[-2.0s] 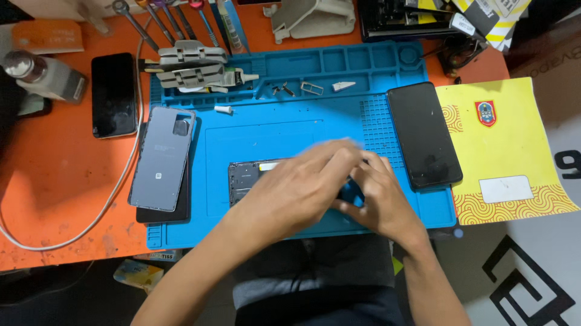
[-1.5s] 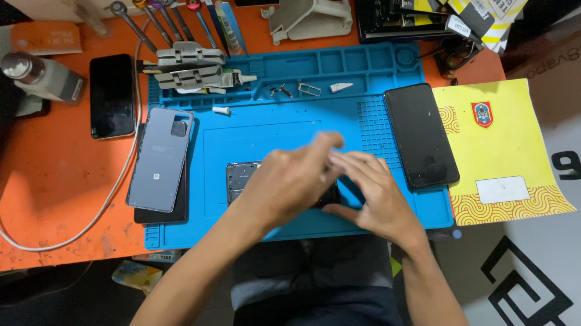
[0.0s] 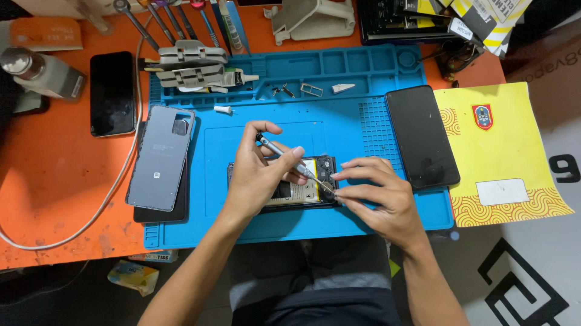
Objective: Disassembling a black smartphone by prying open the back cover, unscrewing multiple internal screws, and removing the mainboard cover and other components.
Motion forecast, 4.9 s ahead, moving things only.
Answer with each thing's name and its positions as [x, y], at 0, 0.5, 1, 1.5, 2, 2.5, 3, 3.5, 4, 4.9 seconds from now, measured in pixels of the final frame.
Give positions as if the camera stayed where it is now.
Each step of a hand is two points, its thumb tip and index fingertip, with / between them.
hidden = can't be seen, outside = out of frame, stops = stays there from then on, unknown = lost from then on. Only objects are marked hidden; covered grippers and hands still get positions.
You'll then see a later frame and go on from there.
silver precision screwdriver: [292, 161] [296, 167] [276, 185] [277, 185] [276, 184] [281, 192] [276, 188] [273, 192] [293, 204] hidden
left hand: [298, 152]/[280, 131] [304, 161]/[287, 137] [284, 182]/[248, 167] [283, 180]/[250, 167] [283, 180]/[250, 164] [295, 192]/[268, 172] [284, 187]/[253, 165] [291, 188]/[260, 163] [313, 197]/[314, 180] [311, 201]/[338, 184]
right hand: [337, 193]/[334, 196] [345, 188]/[341, 191] [347, 184]/[344, 188] [336, 188]/[333, 193] [338, 187]/[336, 192] [333, 191]/[332, 197] [337, 191]/[335, 196] [332, 183]/[326, 163] [331, 185]/[324, 167] [333, 188]/[323, 163]

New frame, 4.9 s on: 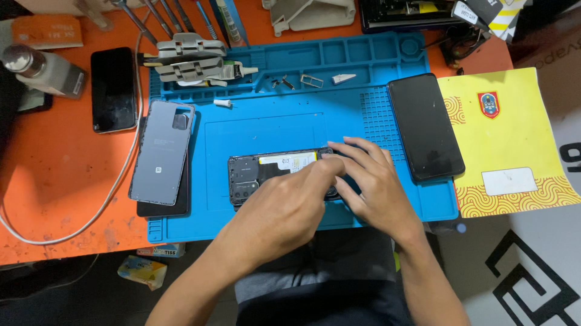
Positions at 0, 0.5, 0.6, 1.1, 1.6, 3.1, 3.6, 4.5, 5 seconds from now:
left hand: [310, 192]/[337, 175] [322, 187]/[344, 174] [311, 201]/[340, 193] [325, 179]/[333, 177] [329, 169]/[317, 181] [309, 159]/[285, 133] [305, 164]/[285, 139] [319, 165]/[323, 175] [302, 150]/[285, 132]
right hand: [334, 180]/[324, 155] [331, 181]/[327, 153] [331, 182]/[323, 155] [328, 182]/[324, 153] [336, 182]/[323, 155] [319, 205]/[319, 178] [319, 202]/[319, 174] [319, 201]/[319, 166] [320, 198]/[319, 178]

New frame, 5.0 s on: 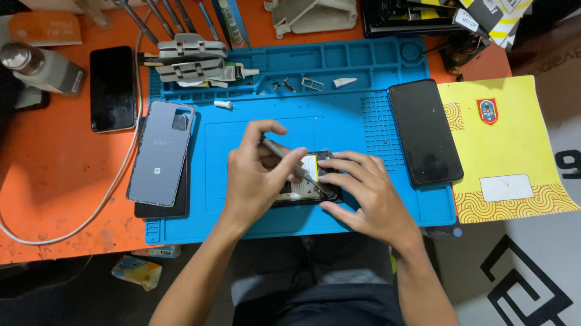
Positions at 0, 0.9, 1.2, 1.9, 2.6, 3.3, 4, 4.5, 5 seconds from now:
left hand: [303, 153]/[286, 135] [299, 155]/[285, 130] [291, 149]/[274, 128] [311, 194]/[332, 180] [323, 174]/[331, 155] [323, 175]/[333, 175] [321, 167]/[323, 166] [306, 173]/[320, 169] [329, 170]/[331, 192]
right hand: [320, 201]/[319, 181] [319, 209]/[317, 169] [320, 207]/[319, 166] [319, 206]/[327, 163] [318, 205]/[325, 166] [324, 204]/[328, 164] [320, 207]/[325, 164] [320, 207]/[328, 165] [324, 206]/[328, 175]

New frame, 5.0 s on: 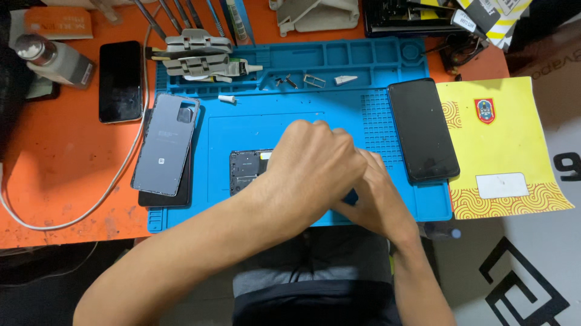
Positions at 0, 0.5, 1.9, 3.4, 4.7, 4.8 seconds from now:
silver precision screwdriver: hidden hidden hidden [285, 159] [254, 128] [254, 130]
left hand: [328, 163]/[329, 184] [325, 169]/[322, 190] [335, 182]/[339, 177] [302, 165]/[265, 124] [248, 134]/[246, 133] [244, 135]/[246, 131]
right hand: [323, 199]/[327, 169] [321, 196]/[326, 160] [321, 191]/[323, 171] [337, 169]/[330, 170] [320, 197]/[325, 148] [320, 198]/[325, 149]

